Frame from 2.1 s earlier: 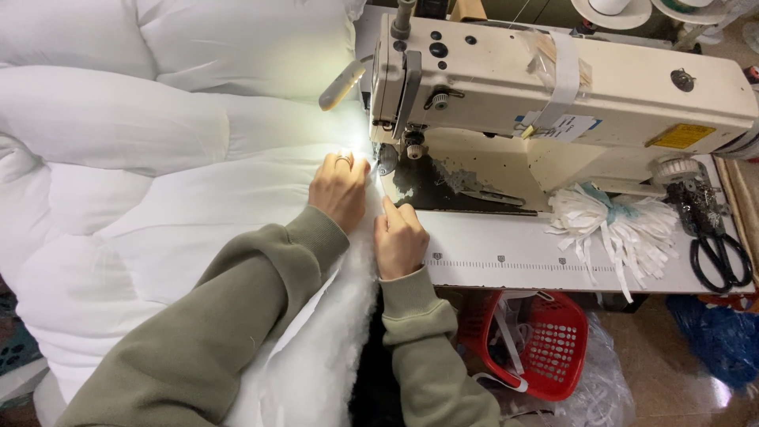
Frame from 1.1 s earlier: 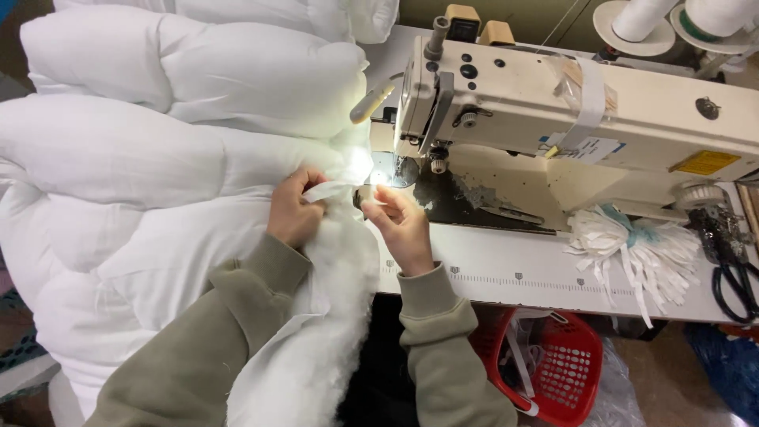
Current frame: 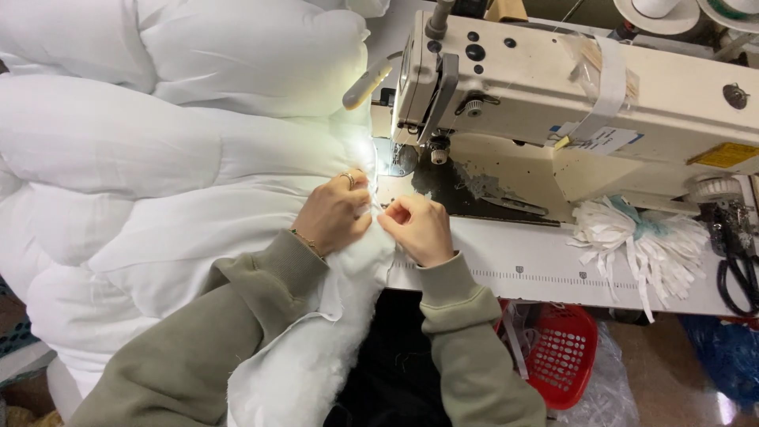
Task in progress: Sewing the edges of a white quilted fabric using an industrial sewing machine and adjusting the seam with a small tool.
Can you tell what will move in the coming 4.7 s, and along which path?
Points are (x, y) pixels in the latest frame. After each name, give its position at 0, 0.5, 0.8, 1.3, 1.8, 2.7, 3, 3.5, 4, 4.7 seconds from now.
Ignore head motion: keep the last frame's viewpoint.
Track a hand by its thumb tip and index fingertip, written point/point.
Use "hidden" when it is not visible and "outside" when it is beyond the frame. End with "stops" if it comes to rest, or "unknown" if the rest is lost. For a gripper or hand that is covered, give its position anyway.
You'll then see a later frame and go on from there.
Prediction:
white quilted fabric: (184, 199) (182, 193) (188, 173) (235, 123) (235, 147) (244, 148) (227, 160) (210, 174) (216, 169) (209, 168)
left hand: (371, 212)/(362, 208) (373, 201)/(378, 203) (368, 197)/(367, 185) (374, 154)/(381, 143) (386, 164)/(384, 137) (390, 157)/(384, 131) (400, 166)/(383, 166) (378, 228)/(370, 231) (399, 191)/(391, 199) (374, 187)/(372, 191)
right hand: (382, 215)/(389, 214) (383, 202)/(372, 194) (380, 206)/(370, 211) (399, 173)/(384, 173) (406, 175)/(393, 170) (415, 173)/(396, 165) (422, 179)/(418, 163) (397, 216)/(399, 191) (373, 215)/(368, 193) (381, 187)/(403, 202)

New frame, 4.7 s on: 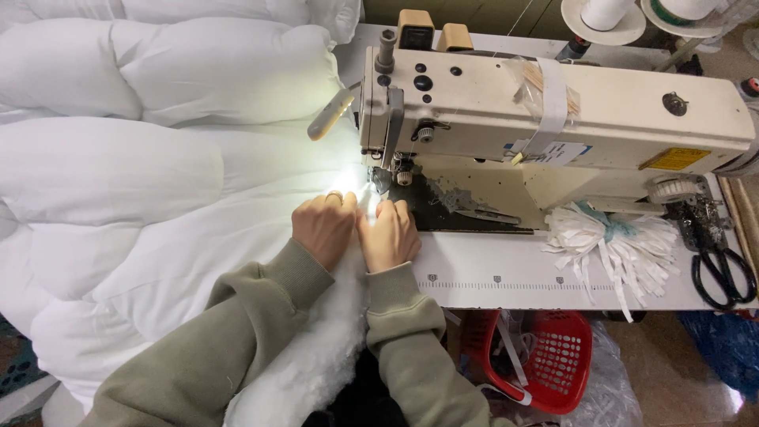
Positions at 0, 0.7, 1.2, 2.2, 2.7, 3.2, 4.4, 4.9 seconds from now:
white quilted fabric: (178, 204) (185, 203) (199, 200) (199, 198) (202, 196) (192, 209) (202, 198) (196, 202)
left hand: (346, 209)/(344, 213) (365, 205)/(361, 218) (371, 221)/(368, 226) (372, 218)/(368, 204) (374, 195)/(361, 183) (369, 214)/(345, 207) (384, 219)/(371, 213) (369, 208)/(357, 201)
right hand: (354, 208)/(377, 221) (372, 220)/(373, 214) (370, 230)/(377, 239) (372, 227)/(376, 227) (373, 209)/(376, 205) (398, 229)/(408, 216) (385, 235)/(379, 233) (377, 212)/(384, 219)

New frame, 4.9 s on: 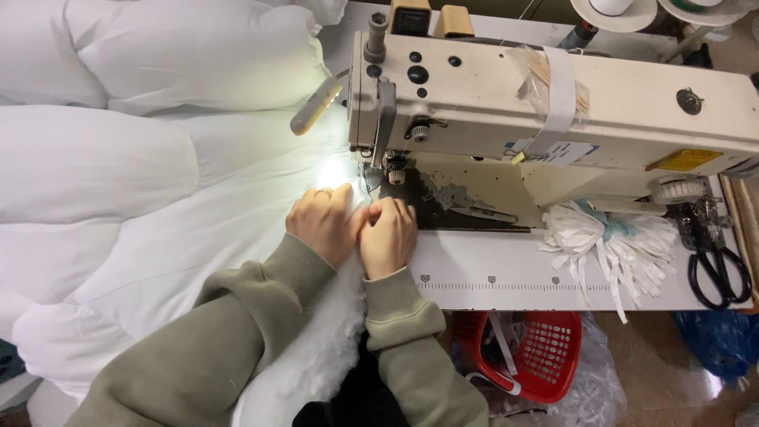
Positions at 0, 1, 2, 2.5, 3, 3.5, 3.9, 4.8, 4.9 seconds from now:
white quilted fabric: (168, 204) (164, 206) (183, 215) (198, 203) (182, 207) (191, 191) (190, 196) (173, 227) (175, 226)
left hand: (358, 209)/(344, 202) (349, 202)/(351, 208) (364, 204)/(360, 207) (367, 218)/(365, 223) (368, 216)/(366, 217) (363, 220)/(360, 198) (365, 204)/(356, 188) (311, 344)/(280, 283) (304, 400)/(265, 334)
right hand: (366, 211)/(374, 219) (357, 225)/(360, 224) (361, 240)/(362, 232) (364, 243)/(368, 238) (364, 243)/(365, 229) (364, 238)/(369, 231) (362, 219)/(365, 215) (379, 312)/(385, 286) (360, 353)/(366, 323)

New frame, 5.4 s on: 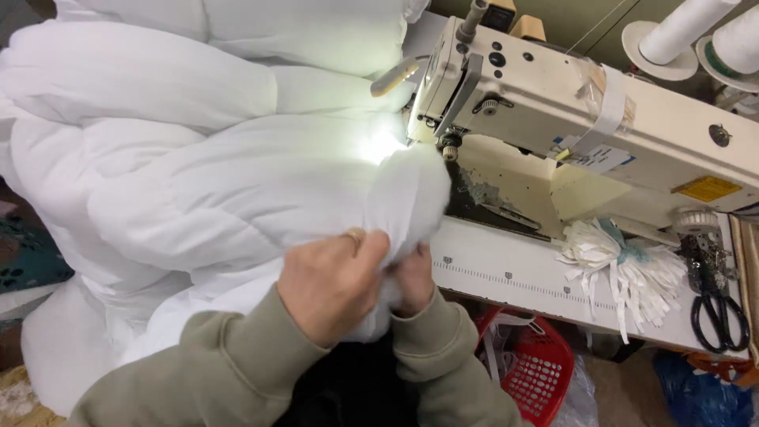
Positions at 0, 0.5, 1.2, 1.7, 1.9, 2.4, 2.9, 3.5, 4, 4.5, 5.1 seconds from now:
white quilted fabric: (225, 178) (219, 182) (233, 160) (234, 166) (234, 170) (229, 179) (245, 179) stops
small metal thread snips: (515, 216) (515, 216) (515, 216) (515, 216) (453, 176) (384, 167) (377, 161) (384, 168) (383, 166) (389, 185) (397, 204)
left hand: (379, 265)/(363, 262) (396, 216)/(369, 212) (400, 211)/(384, 210) (384, 220)/(379, 193) (385, 228)/(384, 189) (386, 225)/(383, 192) (386, 220)/(370, 173) (385, 219)/(370, 173) (384, 221)/(371, 179) (382, 231)/(372, 203) (381, 234)/(359, 214)
right hand: (388, 252)/(384, 238) (407, 228)/(420, 204) (379, 227)/(376, 221) (523, 211)/(514, 192) (465, 183)/(452, 169) (375, 172)/(375, 159) (377, 164)/(370, 151) (375, 168)/(368, 153) (376, 169)/(379, 159) (379, 185)/(384, 168) (390, 201)/(386, 193)

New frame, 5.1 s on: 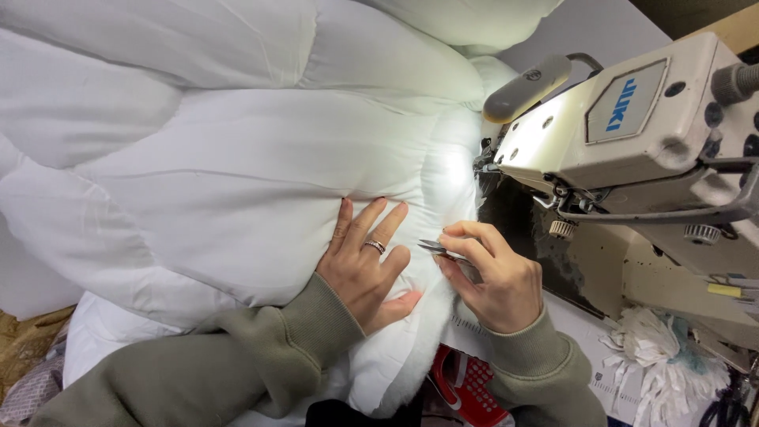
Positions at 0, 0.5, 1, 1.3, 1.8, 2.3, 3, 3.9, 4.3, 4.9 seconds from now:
white quilted fabric: (243, 172) (247, 174) (243, 173) (247, 174) (248, 178) (244, 178) (239, 179) (215, 179) (212, 183) (204, 194)
small metal thread snips: (446, 253) (444, 252) (451, 209) (449, 214) (455, 211) (471, 238) (497, 250) (453, 226) (469, 201) (551, 288)
left hand: (414, 285)/(394, 260) (416, 283)/(393, 259) (416, 292)/(422, 225) (415, 292)/(422, 226) (417, 293)/(422, 226) (436, 273)/(418, 220) (437, 198)/(432, 198) (428, 281)/(411, 204) (432, 284)/(405, 201) (444, 279)/(413, 210)
right hand: (441, 254)/(440, 244) (438, 252)/(441, 244) (446, 215)/(450, 203) (452, 216)/(447, 202) (438, 218)/(454, 198) (451, 240)/(473, 224) (463, 231)/(455, 218) (470, 223)/(468, 235) (433, 210)/(433, 232) (509, 299)/(523, 316)

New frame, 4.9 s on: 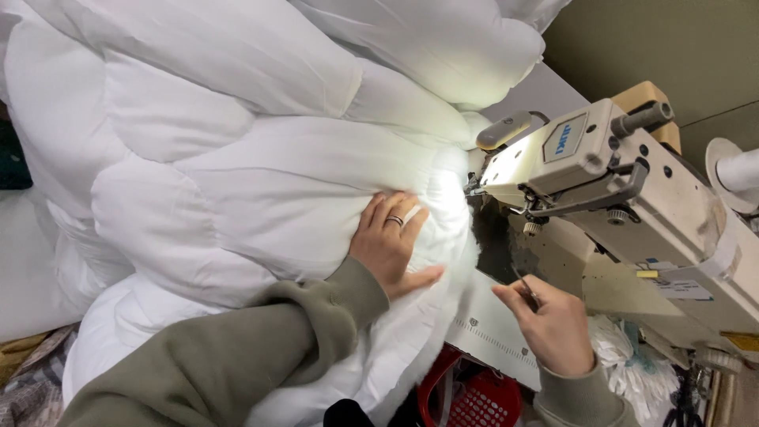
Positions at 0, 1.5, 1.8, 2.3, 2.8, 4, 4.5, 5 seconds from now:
white quilted fabric: (263, 190) (319, 149) (304, 144) (303, 147) (308, 145) (321, 157) (317, 146) (326, 151)
small metal thread snips: (527, 288) (546, 290) stops
left hand: (445, 267)/(423, 210) (486, 224)/(447, 203) (457, 216)/(446, 200) (432, 216)/(434, 211) (454, 221)/(452, 216) (451, 230)/(458, 234) (456, 230)/(454, 234) (440, 240)/(446, 230)
right hand: (495, 288)/(506, 304) (469, 243)/(462, 229) (425, 253)/(416, 246) (453, 229)/(458, 229) (456, 228)/(457, 231) (444, 235)/(458, 234) (436, 241)/(443, 239) (456, 250)/(461, 246)

